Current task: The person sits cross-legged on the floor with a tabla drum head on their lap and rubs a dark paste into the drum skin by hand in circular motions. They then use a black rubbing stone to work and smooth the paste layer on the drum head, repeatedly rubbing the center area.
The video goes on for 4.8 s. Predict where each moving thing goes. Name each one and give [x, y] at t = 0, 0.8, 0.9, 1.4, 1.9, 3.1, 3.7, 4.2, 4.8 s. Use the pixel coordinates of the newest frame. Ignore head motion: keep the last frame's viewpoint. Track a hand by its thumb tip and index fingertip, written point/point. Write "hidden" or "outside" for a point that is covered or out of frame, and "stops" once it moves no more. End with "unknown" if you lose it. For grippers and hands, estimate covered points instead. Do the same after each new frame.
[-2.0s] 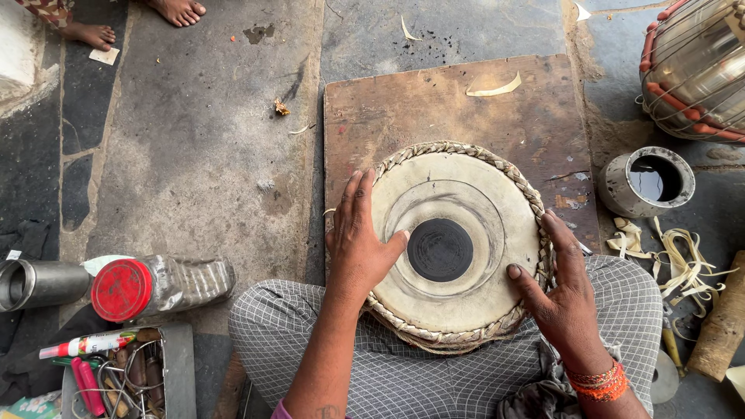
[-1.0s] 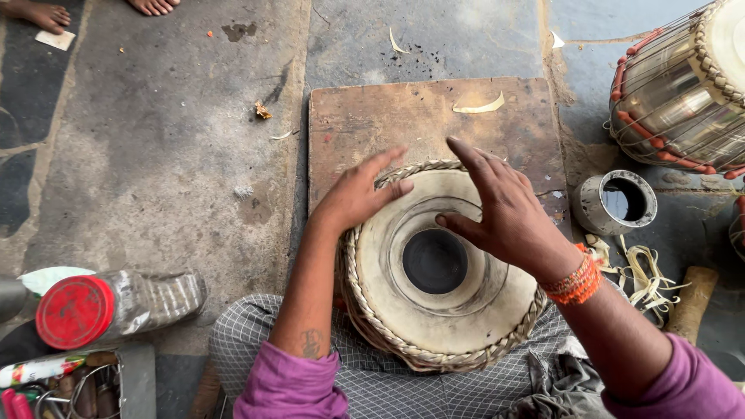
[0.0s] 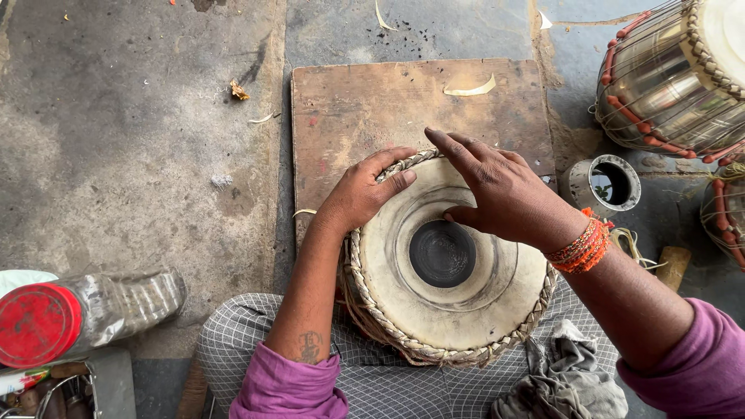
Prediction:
tabla drum with cream skin, black center and braided rim: [449, 251] [436, 261] [434, 259] [431, 244] [435, 235] [428, 232] [429, 230] stops
left hand: [417, 176]/[413, 152] [402, 183]/[399, 159] [401, 181]/[397, 157] [401, 165]/[398, 143] [390, 155]/[391, 141] [397, 163]/[391, 133] [397, 160]/[391, 131] [378, 139]/[378, 128] [393, 155]/[390, 126]
right hand: [449, 221]/[434, 127] [448, 235]/[448, 138] [436, 223]/[448, 125] [436, 210]/[427, 117] [454, 210]/[449, 116] [436, 210]/[433, 116] [441, 208]/[441, 119] [464, 227]/[467, 136] [436, 206]/[437, 113]

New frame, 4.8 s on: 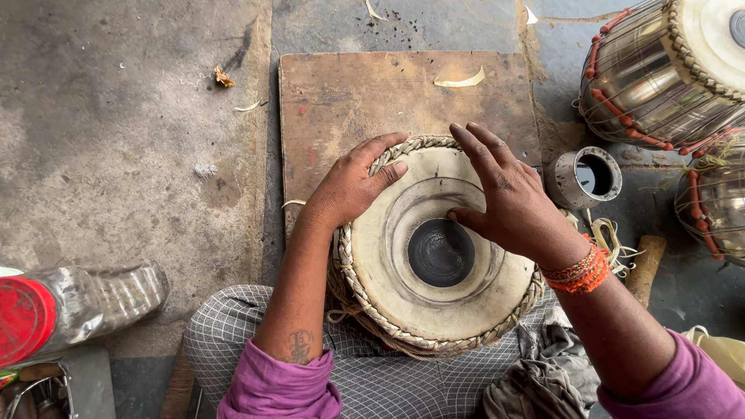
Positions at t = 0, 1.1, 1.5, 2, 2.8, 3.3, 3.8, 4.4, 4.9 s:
crumpled grey cloth: [545, 375] [545, 375] [526, 365] [522, 367] [539, 369] stops
left hand: [407, 167]/[401, 136] [522, 369]/[518, 345] [489, 375]/[490, 339] [515, 397]/[525, 371] [458, 418]/[460, 390] [408, 160]/[403, 136] [408, 157]/[402, 135] [387, 158]/[379, 144] [402, 160]/[399, 136]
right hand: [451, 220]/[455, 127] [487, 208]/[525, 152] [486, 201]/[522, 148] [488, 200]/[516, 150] [449, 210]/[455, 122] [451, 217]/[445, 122] [461, 220]/[453, 128] [479, 235]/[487, 146] [458, 209]/[470, 111]

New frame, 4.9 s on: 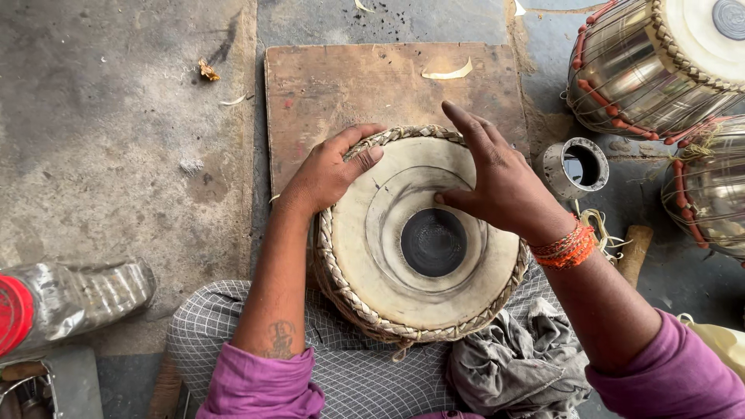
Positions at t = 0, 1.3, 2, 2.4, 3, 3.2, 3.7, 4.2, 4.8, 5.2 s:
left hand: [383, 151]/[382, 128] [380, 152]/[378, 131] [375, 153]/[349, 128] [386, 165]/[375, 130] [383, 163]/[373, 128] [374, 153]/[364, 130] [380, 159]/[376, 128] [376, 157]/[371, 132] stops
right hand: [440, 200]/[450, 100] [461, 224]/[469, 132] [475, 209]/[504, 125] [434, 201]/[433, 100] [451, 205]/[443, 114] [462, 209]/[464, 116] [448, 196]/[459, 103] [453, 202]/[453, 113] [467, 213]/[481, 129] [470, 217]/[488, 136]

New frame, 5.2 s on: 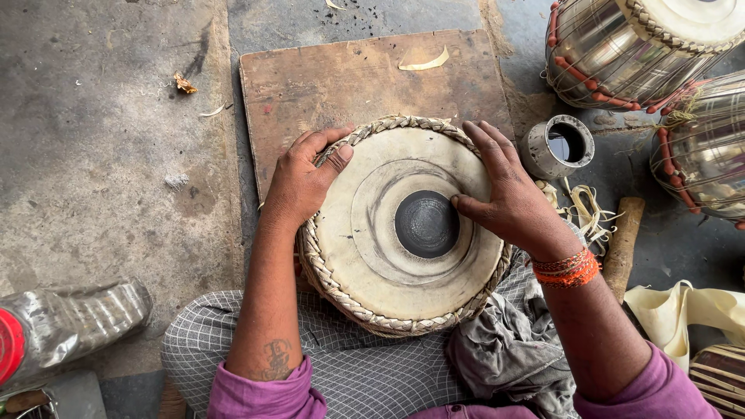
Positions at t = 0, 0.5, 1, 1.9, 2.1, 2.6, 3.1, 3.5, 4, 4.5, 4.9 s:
left hand: [353, 149]/[348, 130] [351, 147]/[347, 130] [327, 148]/[303, 144] [349, 152]/[346, 128] [346, 150]/[340, 129] [358, 154]/[343, 117] [349, 155]/[348, 131] [346, 152]/[343, 132] [359, 154]/[338, 115] [352, 154]/[350, 132] [348, 156]/[343, 131]
right hand: [456, 206]/[466, 123] [460, 211]/[478, 132] [468, 202]/[501, 123] [462, 196]/[468, 112] [466, 213]/[479, 128] [432, 163]/[462, 66] [441, 183]/[443, 92] [454, 197]/[462, 109] [443, 169]/[472, 84] [443, 182]/[454, 97] [458, 204]/[467, 118]

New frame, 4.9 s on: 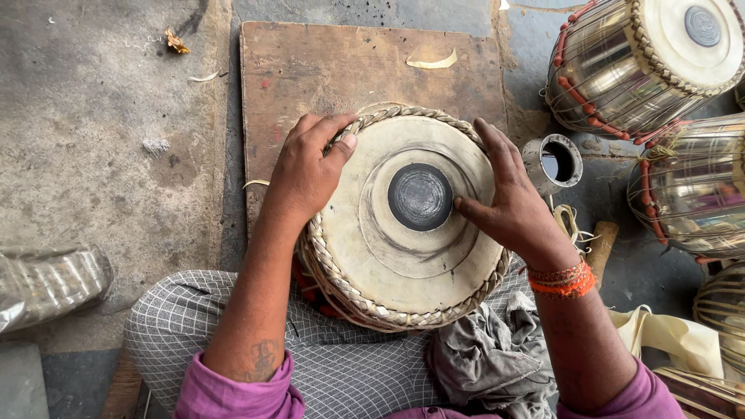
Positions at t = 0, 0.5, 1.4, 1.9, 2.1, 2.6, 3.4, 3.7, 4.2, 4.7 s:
left hand: [354, 140]/[351, 114] [366, 138]/[367, 111] [353, 144]/[350, 118] [367, 145]/[365, 115] [366, 148]/[366, 118] [360, 141]/[361, 119] [362, 146]/[362, 115] [361, 145]/[363, 118] [340, 142]/[327, 140] [365, 142]/[356, 119]
right hand: [459, 205]/[482, 118] [440, 171]/[469, 83] [457, 208]/[474, 121] [426, 168]/[447, 81] [432, 177]/[446, 91] [439, 188]/[450, 105] [421, 174]/[440, 90] [431, 189]/[445, 102] [444, 191]/[469, 109] [425, 183]/[444, 102]

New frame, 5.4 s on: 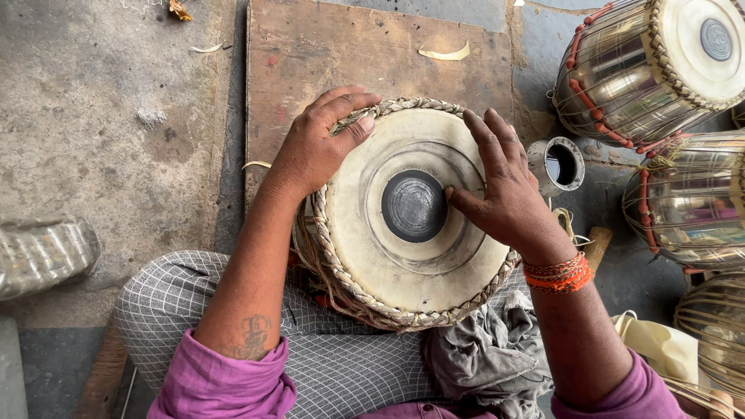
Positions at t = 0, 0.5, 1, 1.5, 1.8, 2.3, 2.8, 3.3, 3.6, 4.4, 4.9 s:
left hand: [373, 124]/[376, 101] [355, 128]/[341, 112] [367, 126]/[368, 104] [366, 122]/[365, 101] [364, 119]/[363, 97] [371, 124]/[359, 97] [348, 130]/[338, 122] [382, 141]/[367, 101] [381, 141]/[366, 101] [367, 133]/[344, 111] [370, 131]/[369, 97]
right hand: [451, 196]/[469, 114] [454, 193]/[496, 110] [447, 202]/[474, 119] [451, 212]/[474, 136] [448, 223]/[468, 148] [576, 189]/[554, 192] [542, 164]/[533, 134] [444, 192]/[463, 113] [446, 198]/[460, 116] [466, 203]/[486, 119] [457, 198]/[477, 119]

